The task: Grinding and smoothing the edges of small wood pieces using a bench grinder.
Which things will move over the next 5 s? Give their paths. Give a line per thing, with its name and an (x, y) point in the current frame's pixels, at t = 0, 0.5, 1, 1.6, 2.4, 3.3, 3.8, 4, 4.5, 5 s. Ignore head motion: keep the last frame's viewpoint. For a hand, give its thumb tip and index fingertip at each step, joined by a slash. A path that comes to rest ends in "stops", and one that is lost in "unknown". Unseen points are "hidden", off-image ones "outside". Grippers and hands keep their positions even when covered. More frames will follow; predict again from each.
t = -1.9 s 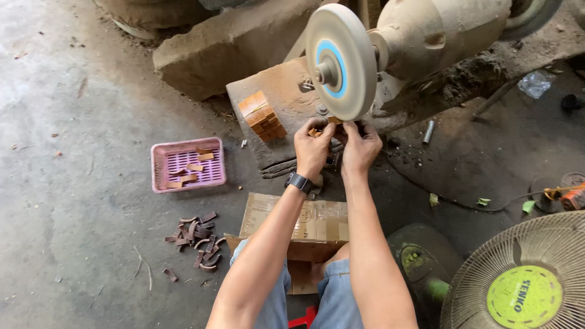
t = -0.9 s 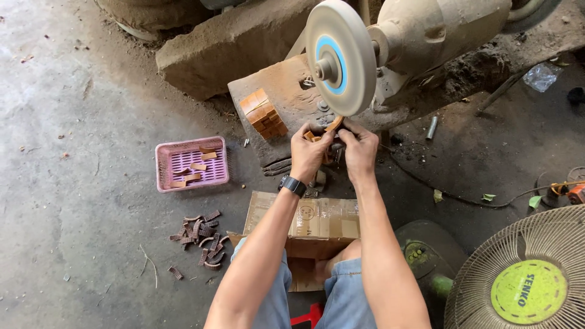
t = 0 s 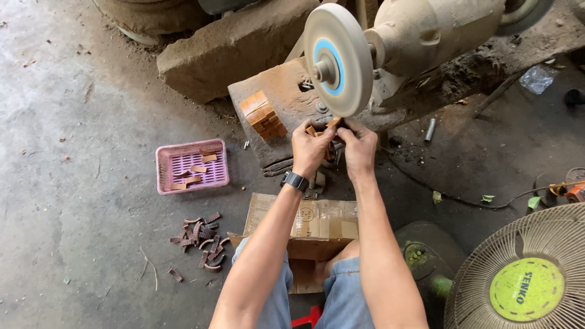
small curved wood piece: (335, 122) (337, 127) (352, 117) (337, 117) (335, 114) (355, 135) (354, 138) (371, 134) (364, 128) (360, 126)
small curved wood piece: hidden hidden hidden hidden hidden (322, 137) (332, 137) (347, 133) (345, 119) (339, 116)
handful of small wood pieces: (313, 132) (317, 136) (322, 127) (316, 130) (314, 125) (300, 133) (308, 137) (314, 133) (329, 134) (324, 132)
left hand: (334, 127)/(327, 128) (336, 132)/(333, 131) (341, 119)/(341, 122) (335, 123)/(330, 122) (335, 118)/(331, 120) (317, 121)/(314, 120) (325, 125)/(319, 120) (334, 127)/(321, 114) (342, 131)/(337, 124) (338, 128)/(334, 124)
right hand: (340, 130)/(338, 116) (343, 130)/(340, 124) (359, 117)/(362, 110) (349, 119)/(346, 111) (343, 120)/(342, 109) (336, 132)/(337, 138) (336, 139)/(336, 138) (354, 132)/(352, 127) (348, 122)/(348, 119) (343, 120)/(344, 115)

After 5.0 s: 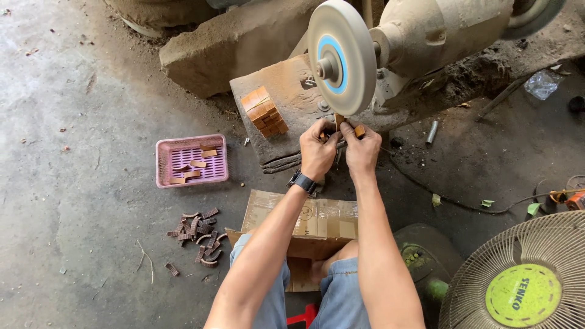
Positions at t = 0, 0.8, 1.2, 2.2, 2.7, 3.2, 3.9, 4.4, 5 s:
small curved wood piece: (359, 131) (361, 134) (364, 135) (369, 137) (366, 137) (366, 139) (369, 132) (368, 132) (372, 127)
small curved wood piece: (339, 121) (340, 122) (341, 122) (346, 126) (343, 124) (336, 134) (336, 118) (338, 119) (341, 121)
handful of small wood pieces: (324, 136) (323, 138) (325, 138) (330, 138) (328, 139) (321, 135) (312, 129) (318, 130) (319, 126)
left hand: (337, 132)/(333, 128) (339, 133)/(336, 127) (341, 133)/(338, 128) (346, 134)/(342, 129) (343, 135)/(339, 132) (340, 141)/(334, 128) (332, 122)/(331, 122) (338, 123)/(335, 123) (344, 120)/(341, 121)

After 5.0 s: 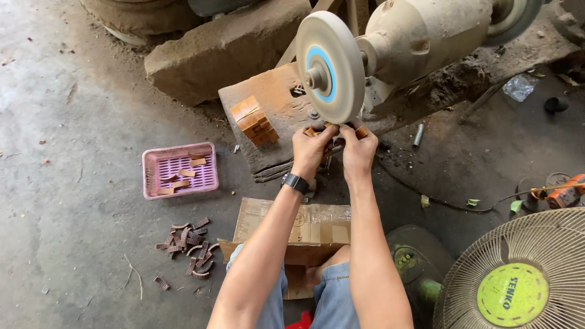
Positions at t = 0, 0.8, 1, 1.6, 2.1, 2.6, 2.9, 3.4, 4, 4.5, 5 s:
small curved wood piece: (362, 133) (352, 136) (351, 139) (352, 140) (366, 143) (375, 139) (353, 133) (358, 132) (354, 134) (359, 133) hidden
small curved wood piece: (332, 127) (325, 127) (326, 128) (330, 135) (333, 140) (347, 127) (324, 122) (328, 126) (325, 126) (330, 125) hidden
handful of small wood pieces: (310, 133) (304, 135) (301, 141) (308, 147) (308, 142) (317, 135) (302, 135) (308, 134) (306, 136) (308, 136) hidden
left hand: (335, 126)/(332, 127) (327, 131)/(323, 131) (325, 138)/(319, 138) (329, 145)/(317, 129) (325, 138)/(323, 133) (336, 126)/(335, 129) (320, 126)/(316, 130) (330, 127)/(324, 128) (327, 130)/(321, 131) (329, 131)/(323, 133) (321, 129)/(318, 146)
right hand: (343, 125)/(340, 115) (335, 132)/(332, 122) (334, 137)/(332, 126) (336, 136)/(334, 134) (344, 140)/(344, 135) (355, 128)/(354, 127) (334, 125)/(335, 124) (340, 127)/(338, 118) (335, 129)/(333, 122) (340, 128)/(339, 119) (329, 157)/(333, 157)

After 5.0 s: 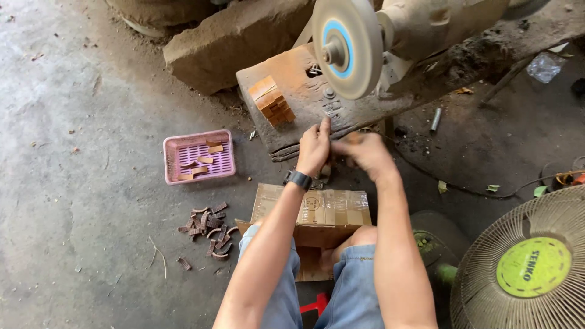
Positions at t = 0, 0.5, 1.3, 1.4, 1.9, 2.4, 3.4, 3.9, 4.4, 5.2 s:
small curved wood piece: hidden (340, 132) (336, 115) (335, 115) (333, 114) (335, 114) (335, 116) (338, 117) (332, 113) (343, 119)
left hand: (327, 118)/(324, 135) (334, 121)/(333, 123) (339, 126)/(335, 120) (338, 125)/(333, 121) (336, 124)/(330, 122) (337, 123)/(332, 118) (338, 124)/(333, 122) (341, 124)/(336, 121) (333, 125)/(331, 122) (334, 129)/(331, 127)
right hand: (335, 145)/(340, 146) (349, 127)/(362, 135) (341, 118)/(341, 115) (340, 117)/(340, 114) (337, 117)/(339, 116) (339, 117)/(339, 118) (340, 117)/(344, 127) (344, 114)/(343, 119) (338, 116)/(339, 122) (350, 120)/(351, 118)

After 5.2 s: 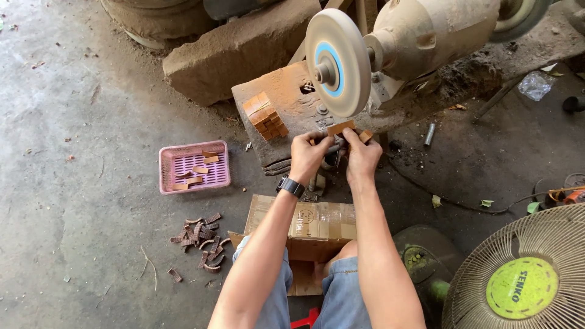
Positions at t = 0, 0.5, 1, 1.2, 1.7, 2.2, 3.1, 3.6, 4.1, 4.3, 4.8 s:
small curved wood piece: (341, 128) (348, 127) (324, 125) (331, 126) (331, 124) (328, 124) (331, 132) (350, 122) (322, 122) (327, 124) (331, 122)
handful of small wood pieces: (314, 141) (322, 135) (303, 139) (308, 138) (310, 137) (308, 133) (313, 139) (320, 133) (300, 138) (305, 137) (309, 135)
left hand: (332, 138)/(329, 136) (341, 126)/(343, 127) (318, 132)/(309, 123) (328, 133)/(319, 132) (330, 132)/(324, 135) (327, 128)/(324, 129) (331, 135)/(328, 125) (338, 124)/(336, 126) (315, 130)/(309, 121) (325, 129)/(321, 128) (329, 130)/(323, 130)
right hand: (347, 129)/(348, 127) (357, 121)/(359, 122) (329, 126)/(334, 117) (341, 126)/(339, 121) (340, 129)/(337, 120) (337, 130)/(334, 131) (335, 139)/(335, 134) (356, 125)/(357, 122) (328, 126)/(331, 124) (338, 126)/(337, 121) (340, 129)/(340, 117)

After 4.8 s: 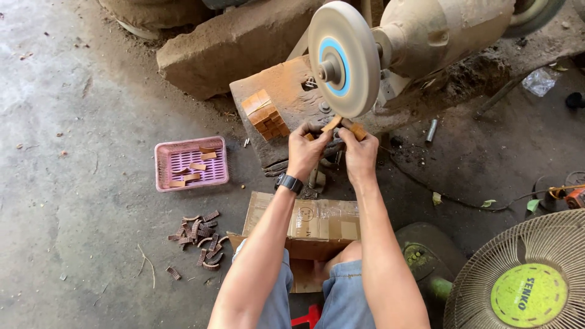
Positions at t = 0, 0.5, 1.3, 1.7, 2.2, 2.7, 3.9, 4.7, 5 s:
small curved wood piece: hidden hidden hidden hidden (340, 144) (339, 128) (334, 125) stops
left hand: (330, 131)/(324, 131) (328, 134)/(322, 135) (337, 129)/(330, 131) (327, 125)/(342, 155) (341, 142)/(342, 142) (339, 140)/(336, 132) (333, 134)/(331, 131) stops
right hand: (341, 130)/(341, 118) (339, 133)/(338, 122) (348, 128)/(346, 119) (344, 140)/(353, 149) (350, 133)/(354, 138) (344, 131)/(344, 133) (338, 128)/(337, 127) stops

